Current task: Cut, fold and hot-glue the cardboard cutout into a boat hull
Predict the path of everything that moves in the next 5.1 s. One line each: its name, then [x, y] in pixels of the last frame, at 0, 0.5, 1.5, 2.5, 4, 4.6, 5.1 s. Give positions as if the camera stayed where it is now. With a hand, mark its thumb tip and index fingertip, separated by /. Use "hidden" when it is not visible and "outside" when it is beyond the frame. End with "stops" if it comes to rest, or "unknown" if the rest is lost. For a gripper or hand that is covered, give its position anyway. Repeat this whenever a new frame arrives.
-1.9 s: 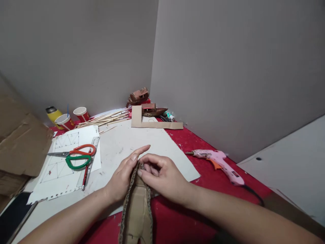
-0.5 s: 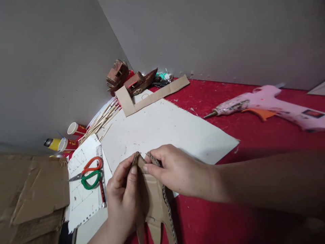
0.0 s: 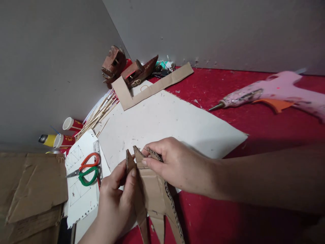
brown cardboard boat hull cutout: [153, 198] [155, 198] [156, 199] [156, 202] [153, 221] [157, 220] [159, 224]
left hand: [136, 173]/[139, 156] [137, 175]/[143, 172] [138, 171]/[145, 168] [134, 165]/[136, 154] [136, 181]/[139, 167] [139, 182]/[137, 163] [140, 181]/[141, 158]
right hand: [145, 160]/[149, 166] [148, 161]/[149, 169] [147, 163]/[147, 172] [145, 165]/[147, 176] [150, 175]/[159, 183] [149, 172]/[157, 190] [148, 171]/[161, 185]

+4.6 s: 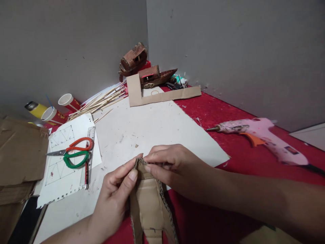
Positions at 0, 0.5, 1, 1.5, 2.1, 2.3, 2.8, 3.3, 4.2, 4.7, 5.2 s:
brown cardboard boat hull cutout: [149, 207] [152, 209] [152, 209] [151, 212] [147, 219] [142, 204] [147, 215] [149, 226] [140, 200] [134, 192] [132, 194]
pink hot glue gun: [258, 131] [258, 131] [258, 131] [258, 131] [258, 131] [258, 131] [258, 131] [258, 131] [258, 131] [255, 127] outside
left hand: [136, 172]/[138, 155] [140, 170]/[144, 151] [138, 168]/[147, 147] [140, 169]/[154, 161] [138, 167]/[152, 161] [136, 162]/[139, 151] [140, 172]/[147, 161] [137, 174]/[147, 158] [139, 167]/[137, 158] [134, 161]/[133, 153] [133, 165]/[136, 151]
right hand: [149, 165]/[154, 181] [150, 163]/[160, 177] [147, 162]/[153, 176] [146, 160]/[143, 168] [141, 158]/[141, 164] [143, 155]/[142, 160] [149, 161]/[147, 169] [148, 166]/[145, 173] [170, 155]/[164, 142] [268, 141]/[262, 138] [263, 140]/[248, 142]

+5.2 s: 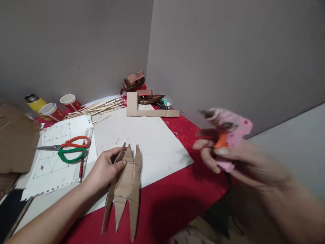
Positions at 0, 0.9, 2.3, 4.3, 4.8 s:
brown cardboard boat hull cutout: [125, 184] [128, 186] [129, 183] [132, 183] [132, 183]
pink hot glue gun: [231, 130] [161, 168] [161, 168] [165, 166] [164, 169]
left hand: [129, 161]/[132, 150] [119, 169]/[119, 152] [123, 163]/[123, 168] [126, 160]/[126, 166] [126, 162]/[127, 168]
right hand: [208, 144]/[202, 145] [150, 174]/[157, 176] [150, 170]/[158, 173] [153, 169]/[166, 173] [152, 174]/[160, 176]

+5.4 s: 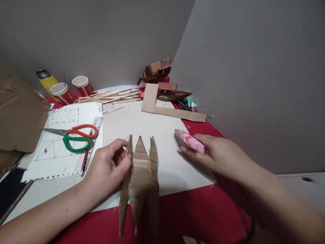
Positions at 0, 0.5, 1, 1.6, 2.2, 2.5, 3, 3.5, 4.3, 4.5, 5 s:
brown cardboard boat hull cutout: [139, 183] [146, 194] [148, 197] [154, 197] [157, 198] [161, 197] [161, 199] [163, 200] [162, 199] [164, 200] [165, 201]
pink hot glue gun: [192, 142] [180, 141] stops
left hand: [129, 154]/[131, 156] [133, 164]/[137, 160] [138, 161]/[140, 165] [138, 164]/[141, 168] [140, 166]/[146, 162] [139, 163]/[144, 166] [140, 164]/[145, 163] [142, 163]/[144, 169] [142, 163]/[146, 159] stops
right hand: [185, 149]/[193, 151] [148, 168]/[146, 160] [150, 167]/[156, 173] [153, 168]/[164, 177] [155, 166]/[165, 177] [158, 165]/[172, 178] [157, 167]/[167, 180] [158, 166]/[170, 181] [156, 165]/[165, 177] [155, 163]/[154, 172] [155, 160]/[149, 168]

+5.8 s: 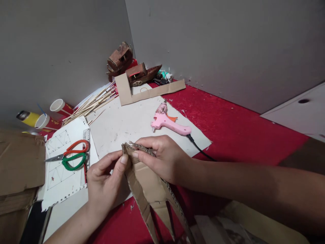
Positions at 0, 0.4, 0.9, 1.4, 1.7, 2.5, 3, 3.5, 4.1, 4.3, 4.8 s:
brown cardboard boat hull cutout: [151, 187] [149, 183] [149, 183] [151, 184] [151, 185] [152, 190] [151, 188] [150, 190] [151, 188] [151, 187] [154, 194]
left hand: [126, 158]/[128, 154] [113, 154]/[119, 149] [123, 157]/[124, 154] [124, 156]/[118, 156] [125, 157]/[121, 149] [126, 159]/[123, 151] [127, 159]/[125, 148] [127, 159]/[126, 147] [129, 158]/[127, 151] [128, 156]/[127, 151] [134, 163]/[132, 155]
right hand: [132, 152]/[135, 161] [132, 150]/[134, 157] [133, 154]/[128, 159] [135, 155]/[130, 163] [136, 155]/[128, 161] [135, 158]/[120, 155] [133, 156]/[119, 152] [131, 157]/[127, 158] [131, 156]/[136, 154] [131, 158]/[134, 154] [143, 169]/[141, 163]

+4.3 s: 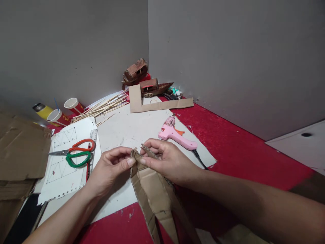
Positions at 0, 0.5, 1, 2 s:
brown cardboard boat hull cutout: [156, 194] [158, 201] stops
left hand: [136, 160]/[136, 154] [142, 167]/[140, 159] [142, 167]/[140, 159] [139, 167]/[138, 161]
right hand: [139, 162]/[142, 158] [148, 175]/[147, 169] [145, 173]/[146, 168] [149, 162]/[150, 170]

